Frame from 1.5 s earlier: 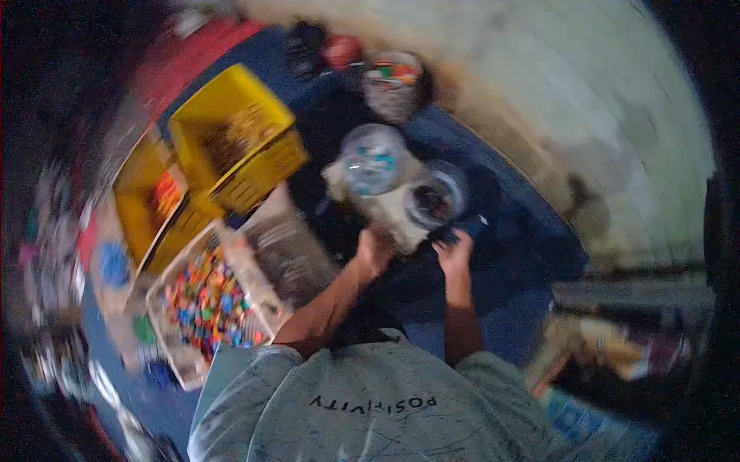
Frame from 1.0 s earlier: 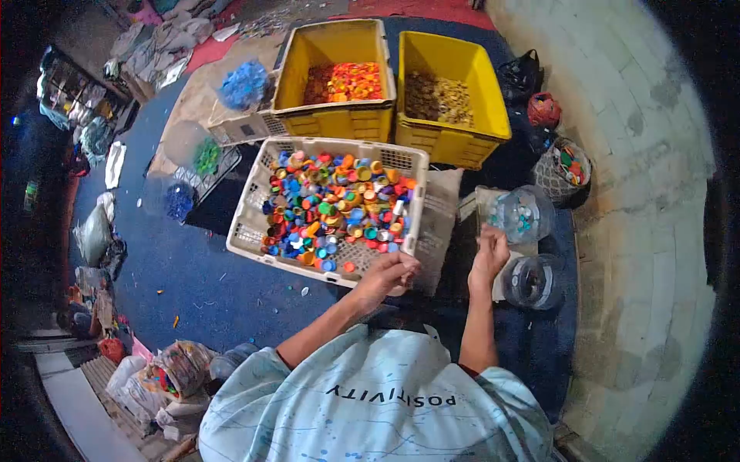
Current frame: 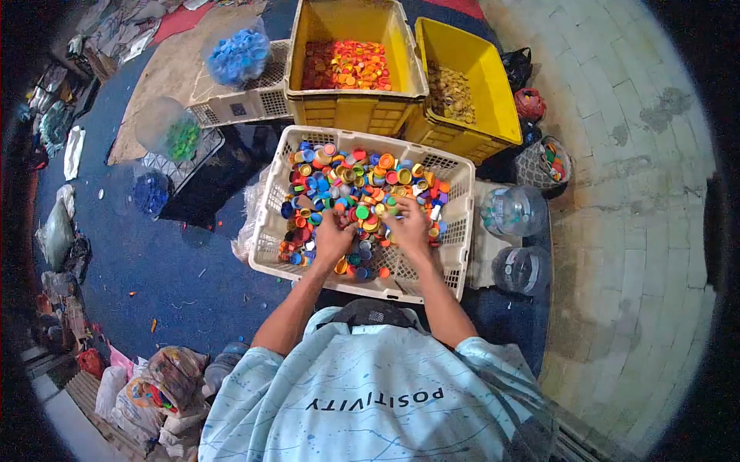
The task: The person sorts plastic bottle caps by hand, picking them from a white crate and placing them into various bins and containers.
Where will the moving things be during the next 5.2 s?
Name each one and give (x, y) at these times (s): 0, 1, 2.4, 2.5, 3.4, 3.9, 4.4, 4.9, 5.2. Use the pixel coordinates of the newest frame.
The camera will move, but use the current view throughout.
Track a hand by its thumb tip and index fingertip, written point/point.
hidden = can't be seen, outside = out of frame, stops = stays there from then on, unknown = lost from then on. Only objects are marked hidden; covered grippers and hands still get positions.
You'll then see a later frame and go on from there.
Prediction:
bright green and dark green bottle caps: (362, 213) (302, 245) hidden hidden (317, 230) (212, 247) (133, 203) hidden hidden
lime and dark green bottle caps: hidden hidden (383, 212) (383, 212) (387, 222) (252, 233) (154, 197) hidden hidden
left hand: (356, 222)/(340, 215) (301, 228)/(306, 228) (340, 234)/(341, 213) (341, 234)/(341, 214) (316, 215)/(318, 211) (183, 246)/(200, 229) (117, 199)/(130, 192) (114, 175)/(137, 176) (153, 178)/(154, 193)
right hand: (387, 215)/(397, 200) (340, 213)/(341, 192) (382, 216)/(385, 209) (382, 217)/(386, 209) (395, 209)/(377, 205) (256, 215)/(240, 216) (155, 180)/(150, 187) (134, 137)/(150, 142) (173, 195)/(174, 198)

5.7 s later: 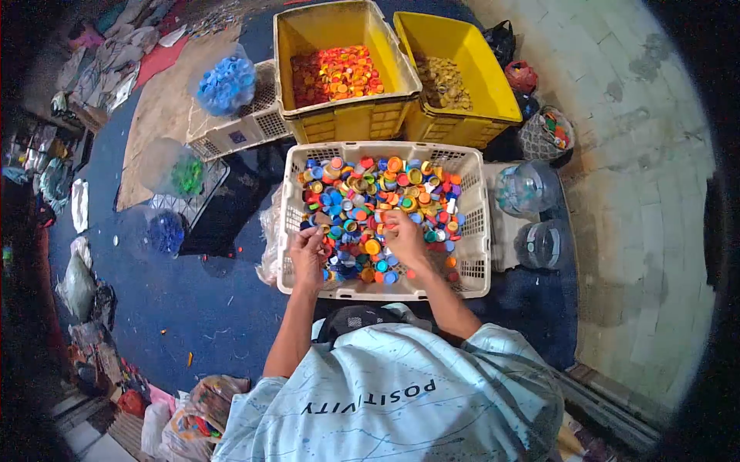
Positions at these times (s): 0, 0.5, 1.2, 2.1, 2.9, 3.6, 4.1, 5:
bunch of blue bottle caps: hidden hidden hidden (312, 198) hidden hidden (259, 219) hidden
pair of sky-blue bottle caps: hidden hidden hidden hidden hidden (383, 228) (310, 210) hidden
left hand: (318, 230)/(317, 233) (328, 237)/(326, 236) (317, 227)/(310, 227) (322, 194)/(309, 191) (321, 204)/(311, 200) (330, 194)/(325, 190) (245, 207)/(257, 199) (167, 133)/(199, 132)
right hand: (385, 228)/(387, 216) (390, 211)/(391, 196) (337, 211)/(339, 192) (348, 216)/(354, 211) (338, 206)/(335, 190) (385, 216)/(380, 212) (317, 190)/(305, 193) (224, 99)/(225, 104)

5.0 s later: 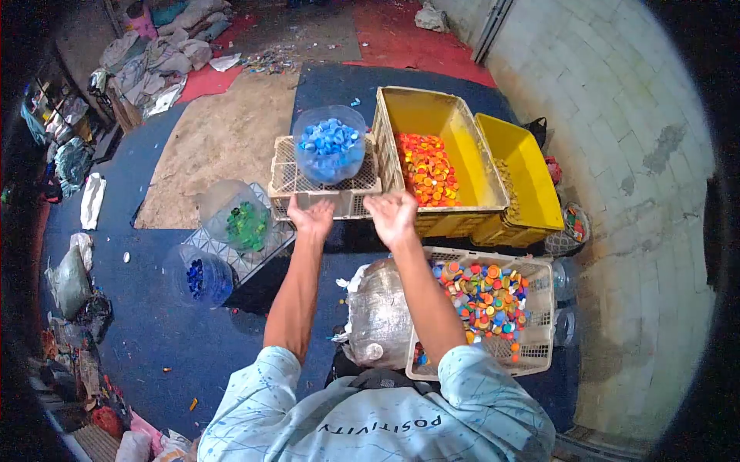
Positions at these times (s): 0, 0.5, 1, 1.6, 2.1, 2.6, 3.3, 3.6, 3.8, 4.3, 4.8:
bunch of red bottle caps: hidden hidden hidden hidden (507, 309) (500, 315) (478, 315) (484, 314) (487, 313) (497, 310) (514, 315)
bunch of red-orange bottle caps: hidden hidden hidden hidden hidden hidden (447, 323) (440, 340) hidden hidden hidden
left hand: (291, 192)/(319, 200) (419, 291)/(420, 289) (457, 332)/(452, 330) (456, 311)/(447, 307) (456, 295)/(447, 288) (451, 301)/(447, 298) (441, 319)/(443, 315) (432, 328)/(438, 328) (436, 325)/(437, 326) (445, 301)/(429, 301) (442, 298)/(428, 297)
right hand: (395, 190)/(380, 190) (459, 324)/(460, 311) (488, 295)/(490, 286) (475, 283)/(480, 271) (511, 307)/(509, 299) (501, 304)/(497, 302) (473, 320)/(472, 307) (444, 306)/(449, 290) (438, 300)/(444, 284) (500, 306)/(493, 299) (516, 300)/(511, 304)

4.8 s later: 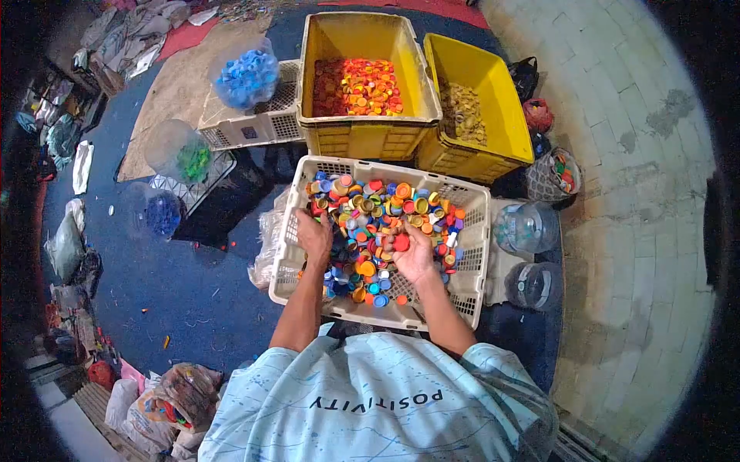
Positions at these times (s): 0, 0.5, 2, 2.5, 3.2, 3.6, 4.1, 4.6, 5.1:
bunch of red bottle caps: (401, 243) (391, 242) (386, 230) (378, 52) hidden hidden hidden hidden hidden
small orange bottle cap: hidden hidden hidden hidden (347, 180) (362, 202) (361, 235) (364, 245) (350, 264)
light blue bottle caps: hidden hidden hidden hidden hidden (362, 203) (361, 235) (363, 246) (362, 250)
left hand: (324, 214)/(306, 212) (327, 210)/(307, 214) (327, 210)/(352, 210) (289, 75)/(328, 80) (352, 187)/(338, 179) (367, 204)/(358, 192) (370, 245)/(352, 215) (372, 257)/(356, 223) (365, 261)/(359, 228)
right hand: (408, 222)/(401, 228) (388, 221)/(387, 224) (398, 218)/(386, 214) (439, 103)/(429, 105) (383, 243)/(384, 222) (386, 236)/(396, 215) (377, 253)/(373, 226) (377, 258)/(362, 236) (378, 259)/(375, 247)

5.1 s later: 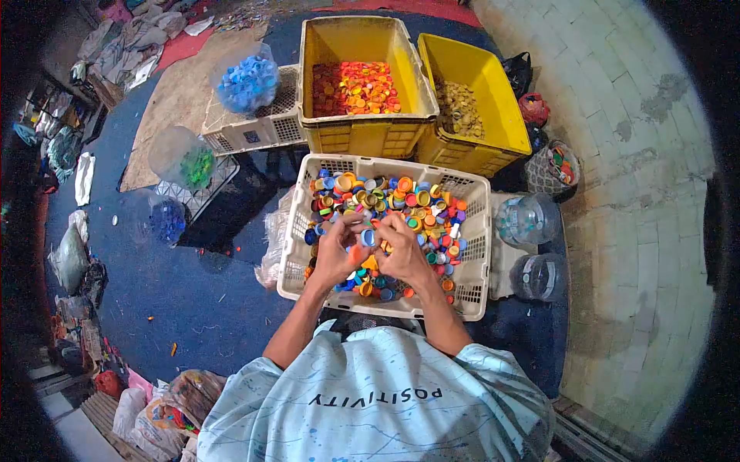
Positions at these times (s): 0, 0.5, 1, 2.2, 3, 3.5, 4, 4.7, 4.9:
light blue bottle caps: (368, 238) (359, 235) (319, 256) hidden hidden hidden hidden hidden (328, 251)
orange bottle cap: hidden hidden hidden hidden hidden (405, 230) (407, 245) (395, 247) (385, 244)
left hand: (371, 249)/(364, 217) (365, 243)/(362, 228) (318, 239)/(323, 238) (326, 245)/(329, 247) (344, 253)/(332, 241) (347, 251)/(334, 244) (348, 252)/(335, 242) (344, 238)/(339, 226) (331, 234)/(340, 229)
right hand: (383, 247)/(380, 234) (385, 245)/(384, 232) (364, 240)/(366, 229) (360, 235)/(367, 220) (368, 229)/(373, 225) (416, 231)/(408, 227) (412, 241)/(407, 236) (397, 240)/(391, 235) (391, 235)/(387, 232)

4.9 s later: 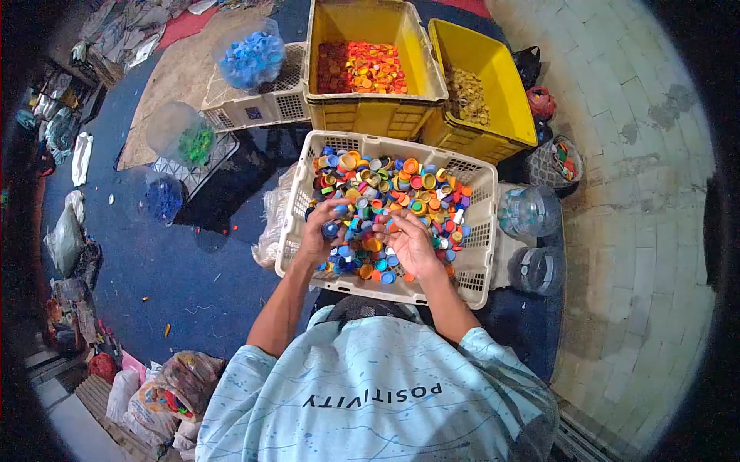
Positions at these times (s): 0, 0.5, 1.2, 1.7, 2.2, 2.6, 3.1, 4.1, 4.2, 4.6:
light blue bottle caps: (331, 230) (355, 246) hidden hidden (364, 229) (360, 236) (344, 259) (172, 253) (159, 247) (164, 192)
orange bottle cap: (391, 225) (374, 222) (373, 224) hidden hidden hidden hidden hidden hidden hidden
pale blue bottle caps: hidden hidden hidden (421, 228) (432, 174) (429, 168) (427, 166) (183, 239) (174, 232) (183, 181)
left hand: (335, 212)/(344, 207) (360, 216)/(368, 231) (362, 221)/(371, 220) (376, 215)/(373, 212) (365, 207)/(374, 210) (358, 216)/(369, 213) (336, 238)/(351, 232) (168, 236)/(176, 228) (154, 232)/(164, 223) (156, 177)/(170, 174)
right hand: (397, 215)/(393, 213) (382, 210)/(372, 210) (374, 236)/(382, 215) (409, 223)/(417, 216) (430, 172)/(443, 170) (421, 169)/(435, 171) (418, 164)/(433, 171) (172, 241)/(179, 231) (163, 235)/(168, 225) (184, 183)/(185, 174)

